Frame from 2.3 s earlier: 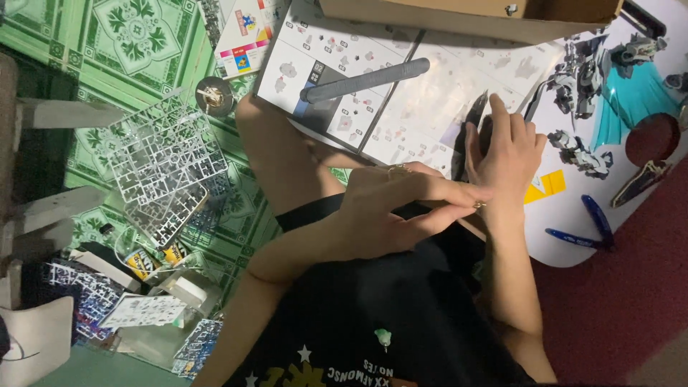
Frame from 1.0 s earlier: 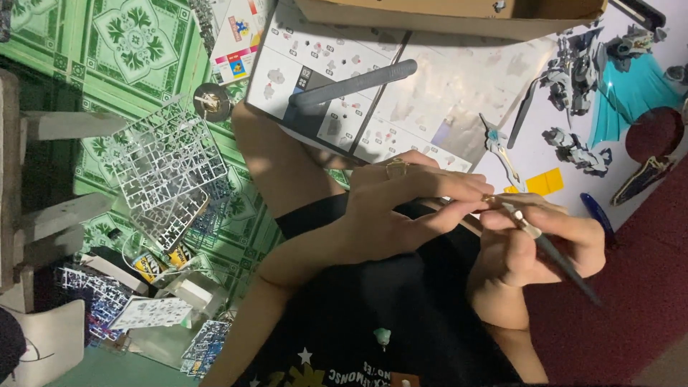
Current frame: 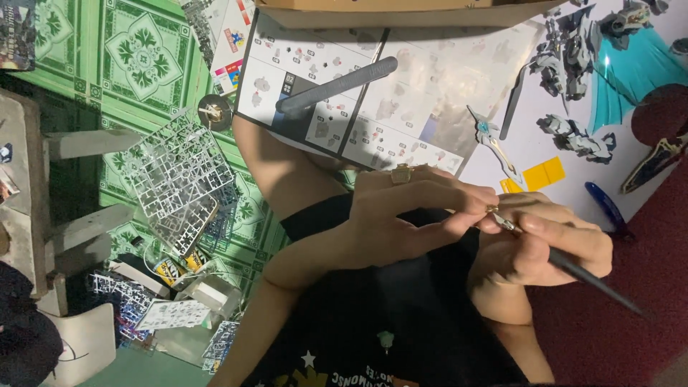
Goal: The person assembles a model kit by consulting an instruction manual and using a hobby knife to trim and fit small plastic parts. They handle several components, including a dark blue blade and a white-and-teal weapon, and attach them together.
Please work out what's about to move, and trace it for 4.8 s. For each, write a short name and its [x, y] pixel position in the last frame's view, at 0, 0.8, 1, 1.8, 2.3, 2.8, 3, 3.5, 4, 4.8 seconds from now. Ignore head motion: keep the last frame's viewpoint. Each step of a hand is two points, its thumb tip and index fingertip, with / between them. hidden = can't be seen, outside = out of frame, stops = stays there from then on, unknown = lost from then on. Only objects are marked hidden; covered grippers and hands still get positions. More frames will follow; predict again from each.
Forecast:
small gold plastic part: [491, 210] [490, 211] [485, 216] [498, 205] [489, 202] [476, 201] [481, 201] [490, 206] [484, 210] [481, 201]
black hobby knife: [570, 266] [555, 267] [554, 264] [542, 257] [542, 251] [540, 255] [544, 255] [549, 251] [551, 236] [520, 259]
left hand: [473, 227]/[474, 209] [474, 223]/[473, 218] [472, 223]/[474, 212] [476, 212]/[491, 189] [472, 223]/[471, 207] [460, 226]/[464, 208] [466, 224]/[470, 210] [478, 227]/[477, 210] [470, 233]/[467, 212] [474, 222]/[471, 205]
right hand: [529, 230]/[532, 222] [540, 222]/[541, 227] [538, 220]/[527, 226] [522, 214]/[509, 220] [518, 224]/[533, 215] [520, 231]/[524, 216] [526, 225]/[524, 215] [534, 234]/[522, 218] [535, 239]/[516, 214] [492, 237]/[511, 221]

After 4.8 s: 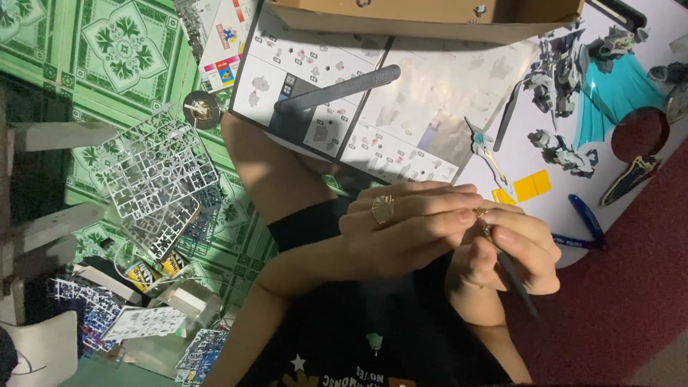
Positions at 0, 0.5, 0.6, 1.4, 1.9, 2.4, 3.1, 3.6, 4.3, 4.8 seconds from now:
small gold plastic part: [479, 213] [481, 212] [481, 213] [478, 217] [483, 223] [486, 229] [482, 228] [482, 219] [485, 231] [483, 228]
black hobby knife: [509, 269] [503, 269] [504, 269] [509, 272] [551, 266] [540, 275] [536, 274] [542, 261] [543, 268] [542, 277]
left hand: [471, 233]/[471, 217] [472, 235]/[469, 218] [472, 236]/[469, 220] [470, 232]/[472, 218] [468, 238]/[468, 222] [468, 245]/[474, 226] [467, 248]/[465, 229] [464, 237]/[469, 225] [473, 240]/[472, 225] [463, 244]/[467, 224]
right hand: [482, 246]/[501, 232] [481, 239]/[497, 230] [482, 242]/[499, 233] [482, 248]/[493, 235] [510, 238]/[524, 224] [502, 248]/[514, 233] [513, 255]/[519, 238] [503, 236]/[525, 217] [493, 233]/[526, 231] [518, 253]/[523, 238]

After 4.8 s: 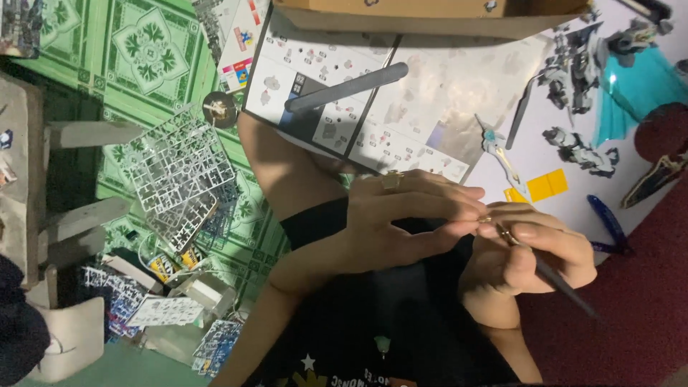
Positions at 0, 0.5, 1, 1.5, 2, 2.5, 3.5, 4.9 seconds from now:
small gold plastic part: [486, 219] [483, 221] [486, 221] [434, 187] [402, 166] [370, 154] [357, 180] [417, 194]
black hobby knife: [546, 271] [535, 271] [534, 274] [555, 246] [549, 137] [391, 122] stops
thick gray sanding stick: [347, 88] [347, 88] [347, 88] [347, 88] [347, 88] [379, 107] [425, 88] [385, 86]
left hand: [466, 237]/[469, 215] [461, 241]/[465, 219] [464, 243]/[466, 223] [434, 184]/[431, 181] [406, 169]/[401, 164] [369, 160]/[366, 152] [359, 193]/[339, 184] [414, 218]/[402, 202]
right hand: [523, 248]/[529, 233] [514, 258]/[511, 235] [517, 256]/[514, 231] [490, 198]/[492, 189] [532, 142]/[514, 125] [404, 108]/[390, 95] [393, 92]/[389, 76] [455, 206]/[457, 190]

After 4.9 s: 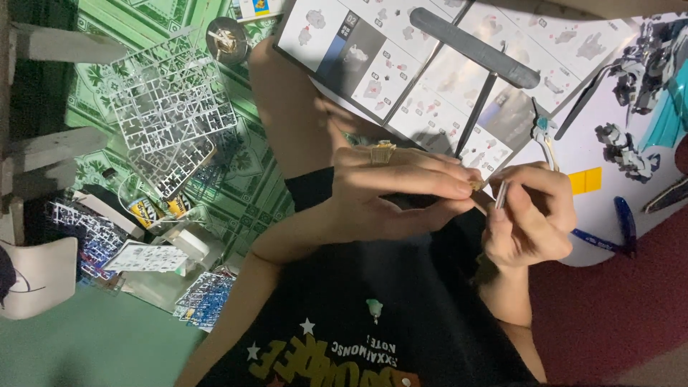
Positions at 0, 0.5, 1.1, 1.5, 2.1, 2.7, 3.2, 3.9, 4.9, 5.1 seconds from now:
small gold plastic part: [476, 186] [476, 168] [472, 160] [474, 156] [477, 155] [477, 158] [482, 158] [482, 159] [480, 148] hidden
thin gray sanding stick: [501, 197] [491, 181] [485, 172] [485, 168] [487, 167] [486, 170] [490, 169] [490, 169] [485, 157] [485, 161]
left hand: [462, 212]/[460, 193] [463, 171]/[468, 156] [460, 165]/[461, 150] [461, 164]/[464, 147] [462, 163]/[464, 150] [464, 164]/[466, 152] [468, 163]/[469, 149] [467, 154]/[477, 149] [468, 152]/[478, 140] [468, 150]/[482, 144]
right hand: [495, 201]/[506, 185] [481, 197]/[502, 175] [480, 193]/[494, 169] [476, 192]/[493, 165] [479, 192]/[496, 164] [479, 195]/[498, 167] [480, 193]/[499, 165] [481, 189]/[497, 161] [472, 184]/[489, 154] [472, 187]/[486, 156]

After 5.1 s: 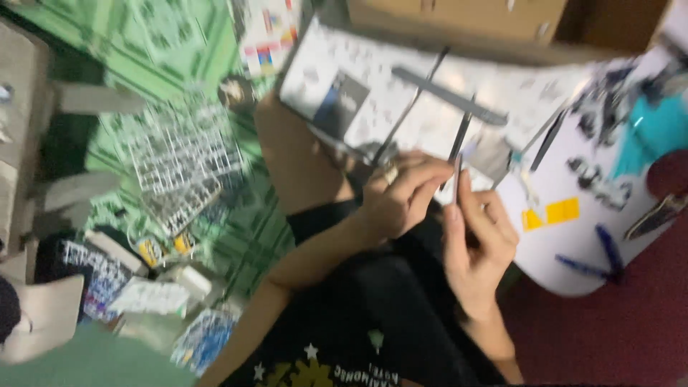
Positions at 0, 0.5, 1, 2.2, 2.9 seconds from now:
thick gray sanding stick: [449, 96] [449, 96] [449, 98] [456, 179] [439, 167]
thin gray sanding stick: [457, 181] [447, 166] [418, 123] [410, 122] [410, 122]
left hand: [444, 174]/[454, 167] [421, 148]/[425, 146] [406, 176]/[410, 163] [432, 163]/[431, 160] [429, 156]/[430, 159]
right hand: [450, 205]/[458, 177] [437, 183]/[447, 148] [437, 116]/[436, 93] [459, 199]/[470, 141] [434, 184]/[445, 154]

